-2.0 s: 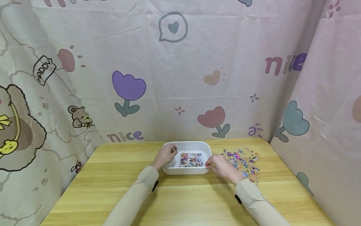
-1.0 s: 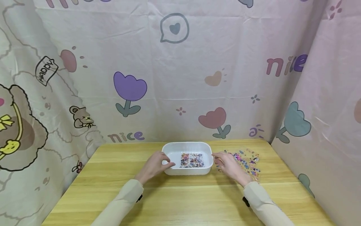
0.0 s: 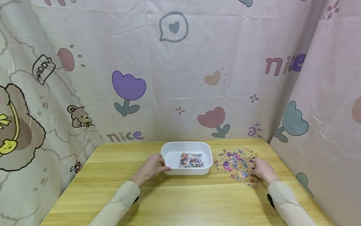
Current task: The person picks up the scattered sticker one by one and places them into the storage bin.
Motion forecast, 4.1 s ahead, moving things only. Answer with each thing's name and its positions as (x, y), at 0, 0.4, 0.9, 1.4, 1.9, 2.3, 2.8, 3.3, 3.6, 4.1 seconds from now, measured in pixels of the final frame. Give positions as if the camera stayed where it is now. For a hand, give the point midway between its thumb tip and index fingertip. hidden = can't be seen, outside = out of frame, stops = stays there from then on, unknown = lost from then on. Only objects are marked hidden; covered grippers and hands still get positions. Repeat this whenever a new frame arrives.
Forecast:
clear sticker sheet with blue cartoon figures: (245, 174) (245, 173) (245, 172) (243, 167) (237, 158) (231, 151) (226, 142) (208, 141) (196, 142) (187, 154)
right hand: (251, 173) (253, 172) (255, 170) (251, 159) (247, 152) (245, 145) (241, 142) (221, 140) (208, 141) (194, 147)

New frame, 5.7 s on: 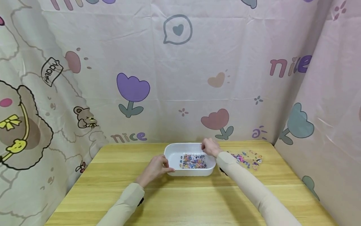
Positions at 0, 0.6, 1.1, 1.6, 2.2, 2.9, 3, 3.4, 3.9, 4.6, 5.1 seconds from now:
clear sticker sheet with dark purple and white figures: (252, 159) (252, 159) (252, 159) (252, 159) (252, 159) (253, 159) (253, 159) (253, 159) (254, 158) (259, 150) (254, 144)
right hand: (200, 151) (203, 149) (209, 147) (225, 150) (252, 158) (258, 161) (258, 162) (260, 161) (261, 160) (269, 148) (262, 139)

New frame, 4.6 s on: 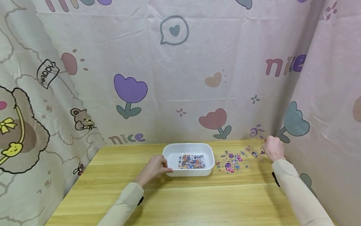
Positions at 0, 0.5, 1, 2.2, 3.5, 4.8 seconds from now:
clear sticker sheet with dark purple and white figures: (257, 149) (252, 143) (240, 139) (198, 141) (189, 161) (192, 161)
right hand: (267, 147) (259, 138) (249, 133) (207, 133) (193, 154) (198, 151)

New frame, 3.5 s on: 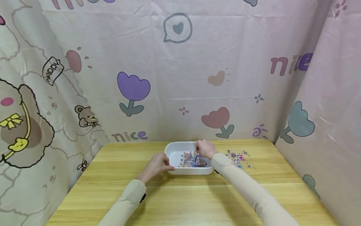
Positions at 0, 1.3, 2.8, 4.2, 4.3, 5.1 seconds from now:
clear sticker sheet with pink and blue ponies: (240, 159) (240, 159) (240, 159) (243, 160) (243, 159) (250, 157)
right hand: (195, 153) (200, 150) (238, 156) (248, 157) (248, 157) (256, 152)

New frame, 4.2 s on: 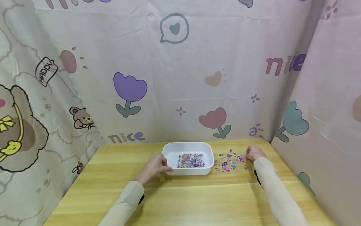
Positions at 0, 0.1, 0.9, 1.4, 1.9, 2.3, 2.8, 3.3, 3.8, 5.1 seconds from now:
clear sticker sheet with pink and blue ponies: (240, 159) (240, 159) (247, 156) (246, 152) (241, 140) (233, 137) (216, 134) (198, 139) (186, 151) (183, 161)
right hand: (245, 156) (245, 156) (253, 152) (256, 144) (251, 135) (244, 132) (228, 130) (207, 132) (192, 142) (195, 148)

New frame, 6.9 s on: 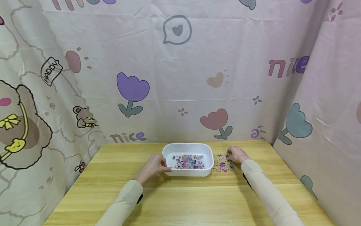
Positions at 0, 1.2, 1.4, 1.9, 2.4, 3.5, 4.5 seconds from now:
clear sticker sheet with purple and pink ponies: (223, 164) (228, 160) (228, 158) (225, 152) (222, 142) (197, 145) (179, 158)
right hand: (224, 158) (233, 154) (235, 153) (235, 151) (233, 146) (208, 153) (185, 163)

